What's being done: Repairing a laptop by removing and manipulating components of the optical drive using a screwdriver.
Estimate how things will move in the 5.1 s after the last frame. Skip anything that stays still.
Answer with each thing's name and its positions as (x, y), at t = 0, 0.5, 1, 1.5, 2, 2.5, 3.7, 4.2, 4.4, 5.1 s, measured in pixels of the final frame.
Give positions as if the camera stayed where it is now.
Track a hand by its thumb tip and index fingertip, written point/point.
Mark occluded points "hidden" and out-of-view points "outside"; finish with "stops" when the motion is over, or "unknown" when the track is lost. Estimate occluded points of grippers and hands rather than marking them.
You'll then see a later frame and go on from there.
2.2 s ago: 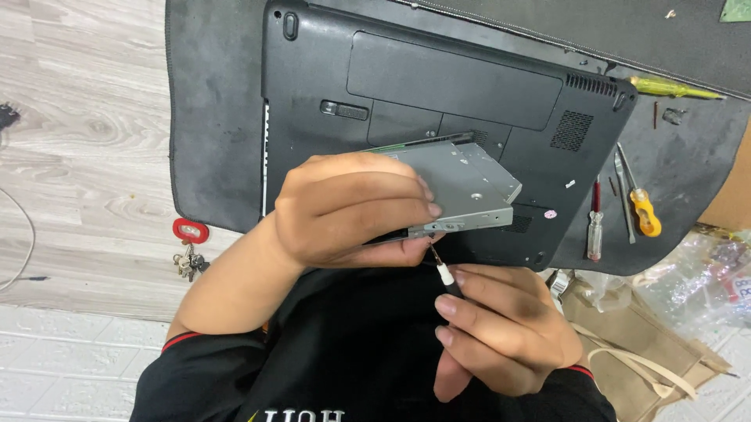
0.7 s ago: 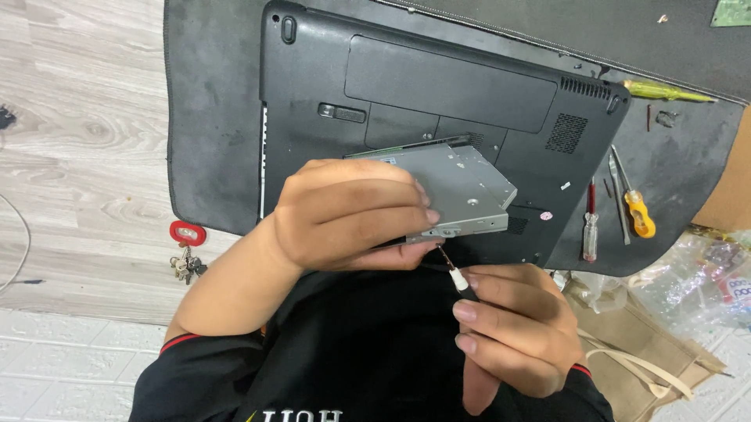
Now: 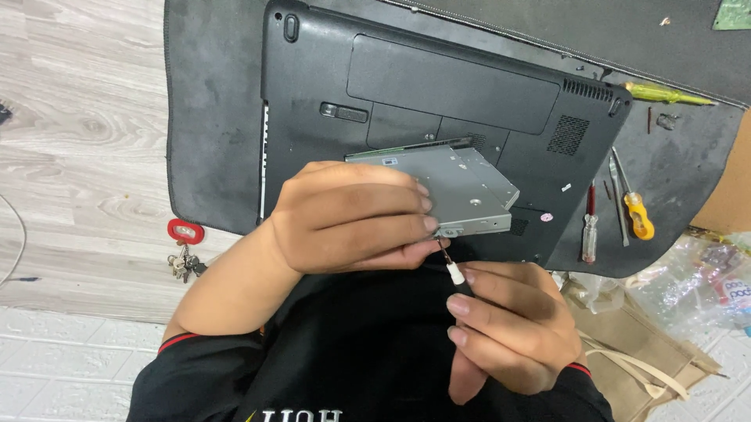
silver optical drive: (439, 190) (438, 190) (431, 192) (428, 190) stops
black precision screwdriver with blue cap: (465, 291) (461, 288) (465, 294) (463, 290) (459, 286) (459, 285) (455, 286) (466, 283) (483, 289) hidden
left hand: (437, 241)/(432, 226) (439, 241)/(430, 227) (437, 235)/(420, 230) (425, 234)/(423, 231) (430, 235)/(418, 230) (430, 234)/(414, 229) (416, 236)/(418, 234) (414, 240)/(425, 230) (425, 237)/(424, 228) (423, 233)/(423, 224)
right hand: (467, 389)/(462, 330) (449, 379)/(452, 329) (441, 380)/(457, 333) (434, 375)/(457, 325) (430, 367)/(455, 323) (423, 362)/(451, 320) (419, 364)/(447, 324) (468, 392)/(469, 326) (514, 410)/(493, 333) (453, 225)/(449, 248)

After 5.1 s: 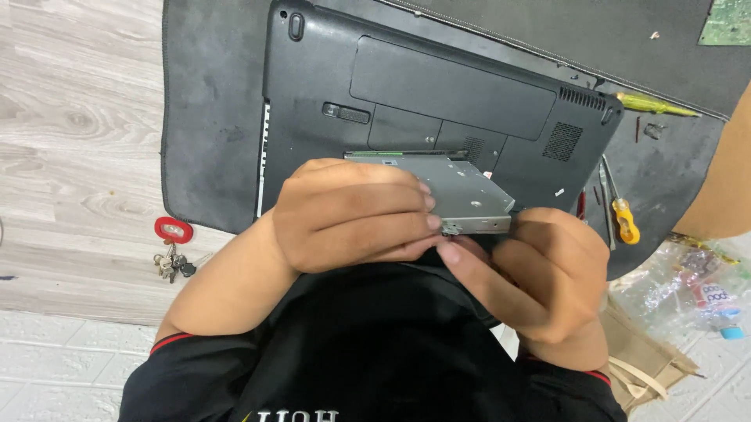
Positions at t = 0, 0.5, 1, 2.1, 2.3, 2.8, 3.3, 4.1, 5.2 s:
silver optical drive: (437, 192) (438, 189) (441, 190) (458, 202) (481, 230) (531, 245) (513, 260) (508, 263) (517, 267)
black precision screwdriver with blue cap: hidden hidden (513, 299) (601, 259) (574, 335) (600, 332) hidden hidden (644, 363)
small metal mounting bracket: (452, 229) (455, 223) (446, 221) (459, 239) (482, 254) (531, 279) (506, 286) (510, 301) (515, 293)
left hand: (435, 232)/(436, 223) (423, 227)/(428, 226) (419, 229)/(425, 228) (437, 240)/(433, 241) (463, 270)/(456, 260) (522, 289)/(517, 274) (503, 293)/(501, 265) (496, 299)/(501, 299) (493, 295)/(494, 293)
right hand: (460, 226)/(456, 248) (459, 214)/(460, 234) (449, 217)/(446, 233) (540, 211)/(553, 202) (519, 285)/(513, 270) (546, 294)/(540, 284) (527, 310)/(519, 293) (519, 315)/(506, 308) (593, 354)/(603, 333)

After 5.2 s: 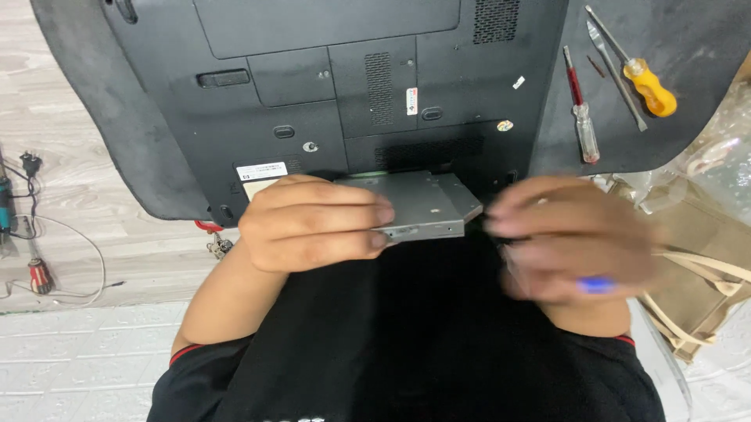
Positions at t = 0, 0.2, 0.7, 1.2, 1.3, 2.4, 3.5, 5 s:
silver optical drive: (401, 204) (396, 199) (390, 172) (392, 158) (392, 156) (397, 172) (387, 184) (342, 159)
black precision screwdriver with blue cap: (587, 281) (665, 212) (588, 102) (534, 82) (537, 82) (570, 148) (542, 173) hidden
small metal mounting bracket: (402, 233) (395, 208) (384, 139) (389, 127) (390, 126) (393, 167) (394, 195) (351, 98)
left hand: (373, 242)/(377, 238) (385, 219)/(366, 212) (384, 158)/(363, 147) (386, 145)/(369, 133) (390, 145)/(371, 132) (391, 189)/(372, 175) (388, 219)/(374, 213) (347, 133)/(327, 120)
right hand: (528, 279)/(539, 253) (750, 220)/(681, 209) (576, 95)/(649, 55) (532, 93)/(520, 90) (510, 84)/(525, 107) (557, 179)/(664, 107) (554, 184)/(617, 130) unknown

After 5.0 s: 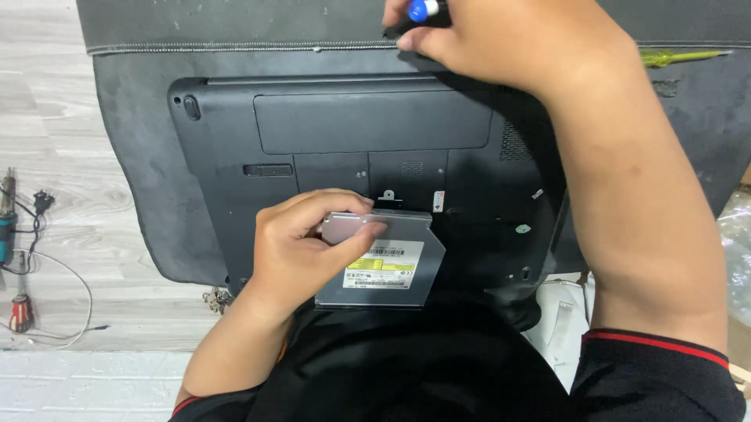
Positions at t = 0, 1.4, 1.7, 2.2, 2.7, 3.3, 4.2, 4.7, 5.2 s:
silver optical drive: (378, 258) (416, 301) (400, 295) (357, 227) (357, 227) (357, 227) (406, 339) (409, 318) (405, 329)
black precision screwdriver with blue cap: hidden (635, 322) (606, 326) (537, 333) (519, 336) (445, 335) outside outside outside
small metal mounting bracket: (388, 196) (581, 304) (531, 307) (473, 313) (462, 308) (410, 293) (468, 418) (440, 397) (412, 377)
left hand: (380, 226)/(364, 215) (393, 308)/(367, 277) (409, 260)/(415, 219) (466, 249)/(447, 225) (418, 321)/(439, 266) (365, 313)/(394, 254) (389, 399)/(395, 362) (400, 371)/(399, 337) (397, 371)/(393, 369)

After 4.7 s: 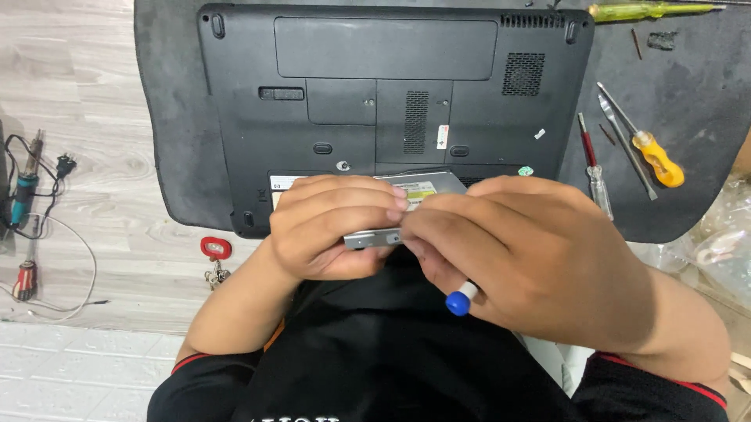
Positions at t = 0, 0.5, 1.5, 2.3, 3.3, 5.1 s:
silver optical drive: (405, 205) (399, 201) (410, 200) (414, 197) (416, 201) (412, 186)
black precision screwdriver with blue cap: (464, 295) (495, 297) (574, 292) (494, 307) (630, 273) hidden
small metal mounting bracket: (431, 253) (404, 235) (417, 233) (413, 233) (416, 243) (420, 231)
left hand: (392, 245)/(393, 216) (389, 244)/(386, 246) (380, 241)/(387, 243) (387, 239)/(389, 242) (394, 242)/(391, 245) (383, 233)/(395, 237)
right hand: (440, 226)/(423, 231) (412, 245)/(422, 239) (548, 297)/(526, 243) (446, 243)/(426, 239) (555, 240)/(567, 219) unknown

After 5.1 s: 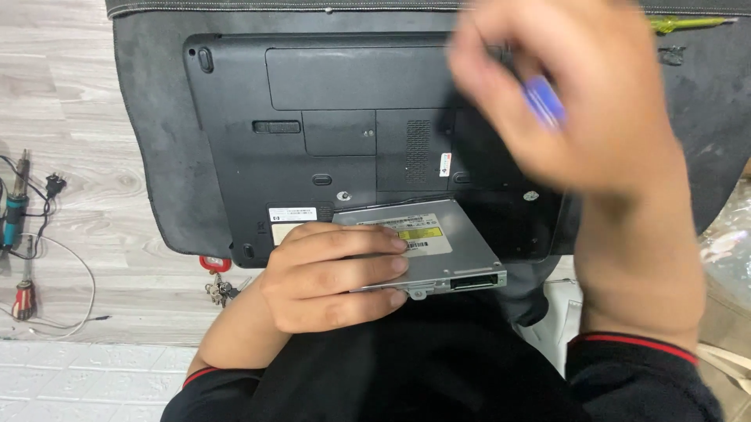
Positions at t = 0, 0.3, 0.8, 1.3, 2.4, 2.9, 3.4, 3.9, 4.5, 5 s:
black precision screwdriver with blue cap: hidden (556, 363) (525, 349) (532, 347) (467, 352) (466, 345) (467, 343) (474, 348) stops

